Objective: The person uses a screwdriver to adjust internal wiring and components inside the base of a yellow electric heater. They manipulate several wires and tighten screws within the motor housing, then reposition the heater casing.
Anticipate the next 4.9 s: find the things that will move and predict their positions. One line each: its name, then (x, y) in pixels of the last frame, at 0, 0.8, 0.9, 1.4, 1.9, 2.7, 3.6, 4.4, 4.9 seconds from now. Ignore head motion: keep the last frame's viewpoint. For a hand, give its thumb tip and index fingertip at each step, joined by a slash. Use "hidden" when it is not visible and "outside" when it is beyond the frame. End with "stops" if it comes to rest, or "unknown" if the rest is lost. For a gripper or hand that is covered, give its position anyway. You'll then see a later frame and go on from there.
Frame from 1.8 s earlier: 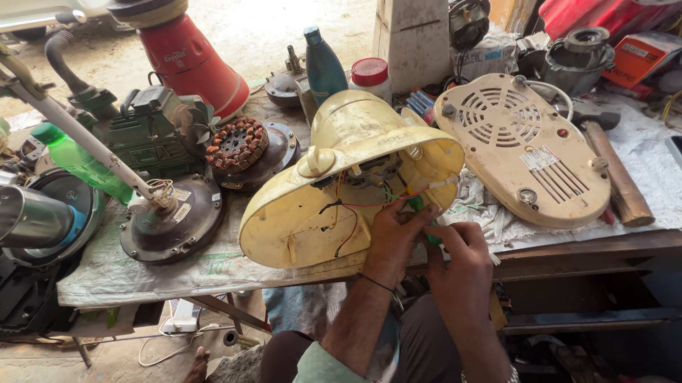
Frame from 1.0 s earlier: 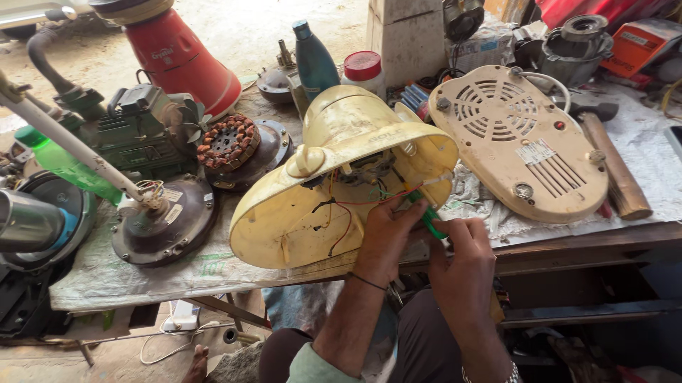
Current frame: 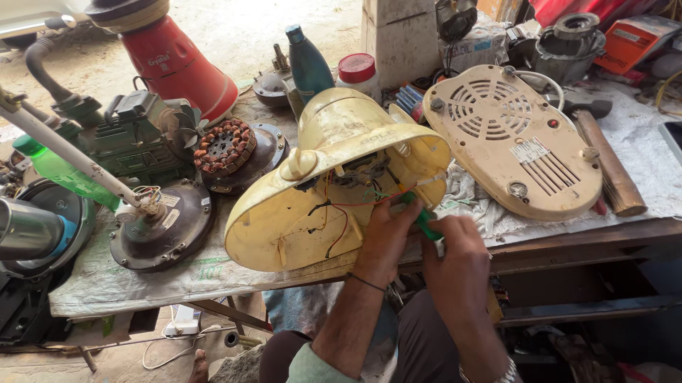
right hand: (423, 235)/(432, 229) (421, 238)/(432, 225) (421, 236)/(432, 224) (420, 236)/(431, 224) (422, 229)/(432, 221) (423, 232)/(425, 223) (425, 232)/(426, 214) (424, 228)/(438, 230) (421, 232)/(439, 222)

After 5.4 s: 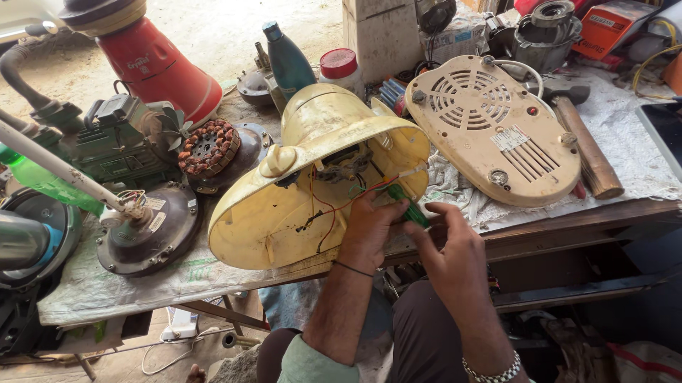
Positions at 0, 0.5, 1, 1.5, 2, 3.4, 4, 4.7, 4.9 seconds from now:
green-handled screwdriver: (397, 194) (391, 197) (392, 195) (396, 199) (398, 194) (420, 274) (338, 216) stops
left hand: (406, 200)/(399, 183) (403, 199)/(398, 186) (403, 199)/(398, 186) (388, 202)/(381, 175) (400, 194)/(383, 158) (305, 201)/(289, 185) (340, 205)/(318, 178) (330, 225)/(321, 171) (328, 220)/(321, 167)
right hand: (410, 224)/(425, 212) (401, 233)/(416, 214) (401, 228)/(422, 218) (406, 223)/(417, 206) (405, 210)/(414, 200) (442, 307)/(455, 291) (346, 241)/(344, 224) (348, 245)/(348, 228) (348, 246)/(347, 230)

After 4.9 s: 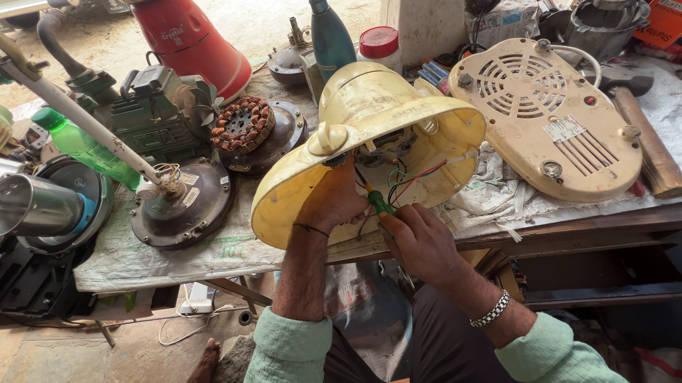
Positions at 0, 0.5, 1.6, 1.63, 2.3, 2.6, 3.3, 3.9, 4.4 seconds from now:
yellow plastic appliance casing: (369, 157) (368, 157) (377, 150) (377, 150) (386, 157) (388, 160) stops
left hand: (364, 204)/(358, 150) (366, 199)/(359, 154) (313, 188)/(270, 177) (307, 186)/(270, 172) (309, 195)/(291, 175) (274, 191)/(280, 162) (332, 147)/(364, 156) (332, 153)/(360, 162) (333, 155)/(359, 165)
right hand: (384, 231)/(386, 215) (385, 237)/(384, 216) (379, 222)/(382, 193) (377, 219)/(382, 192) (385, 215)/(391, 203) (384, 211)/(396, 197) (378, 219)/(385, 199) (391, 215)/(386, 196) (391, 210)/(395, 197)

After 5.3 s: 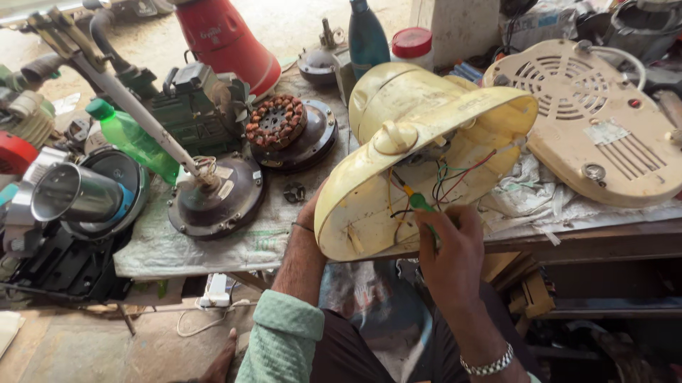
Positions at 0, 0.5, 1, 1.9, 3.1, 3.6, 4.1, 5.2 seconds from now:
yellow plastic appliance casing: (419, 161) (420, 160) (410, 165) (376, 160) (378, 164) (381, 166) (384, 165) (393, 164)
green-handled screwdriver: (419, 201) (420, 203) (419, 200) (427, 205) (391, 150) (388, 153) (359, 160) (372, 167)
left hand: (367, 152)/(388, 167) (368, 151)/(387, 168) (367, 152)/(379, 170) (359, 140)/(350, 61) (355, 149)/(338, 60) (357, 162)/(350, 72) (340, 165)/(353, 98) (344, 188)/(391, 117)
right hand: (420, 220)/(421, 210) (424, 221)/(440, 211) (431, 227)/(425, 206) (426, 229)/(442, 219) (391, 176)/(414, 162) (382, 189)/(390, 176) (354, 210)/(352, 204) (381, 233)/(373, 230)

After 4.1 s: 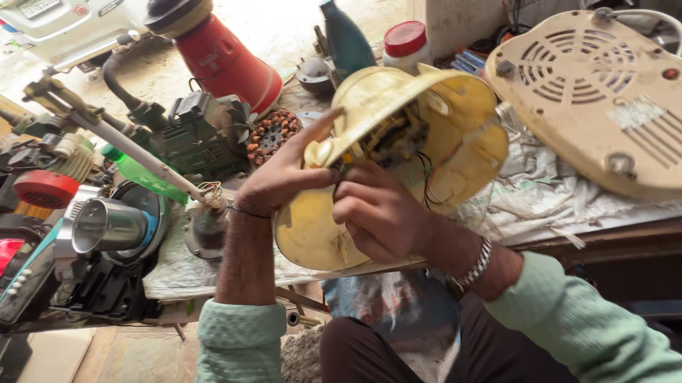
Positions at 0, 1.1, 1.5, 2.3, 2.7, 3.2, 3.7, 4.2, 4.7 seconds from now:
green-handled screwdriver: (346, 172) (365, 176) (366, 177) (380, 175) (370, 195) (394, 197) (379, 180) (376, 178) (375, 176)
left hand: (333, 177)/(344, 105) (338, 201)/(382, 121) (341, 198)/(386, 119) (348, 198)/(388, 121) (345, 197)/(378, 120) (348, 194)/(367, 114) (337, 194)/(341, 102) (336, 191)/(337, 103) (345, 183)/(339, 96)
right hand: (348, 224)/(343, 218) (380, 244)/(370, 242) (389, 234)/(375, 231) (386, 225)/(377, 224) (391, 245)/(357, 223) (398, 223)/(416, 206) (378, 207)/(391, 193) (377, 207)/(390, 190) (366, 202)/(391, 184)

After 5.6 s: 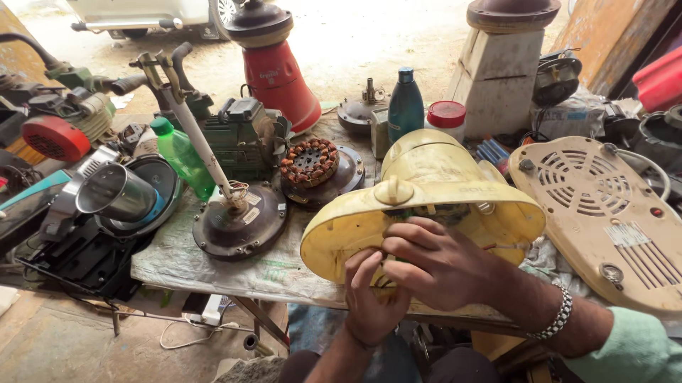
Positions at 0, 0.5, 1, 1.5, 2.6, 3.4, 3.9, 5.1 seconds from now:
yellow plastic appliance casing: (423, 213) (423, 213) (423, 213) (423, 213) (423, 213) (408, 211) stops
green-handled screwdriver: (395, 234) (402, 225) (412, 223) (405, 222) (399, 222) stops
left hand: (409, 269)/(377, 253) (406, 253)/(385, 221) (419, 255)/(396, 230) (412, 243)/(401, 220) (407, 242)/(394, 220) (411, 241)/(394, 221) (403, 241)/(395, 222) (407, 245)/(394, 224)
right hand: (404, 283)/(391, 261) (405, 304)/(397, 287) (396, 304)/(396, 278) (394, 272)/(391, 260) (399, 274)/(380, 254) (402, 283)/(380, 264) (408, 276)/(381, 261) (408, 276)/(379, 260)

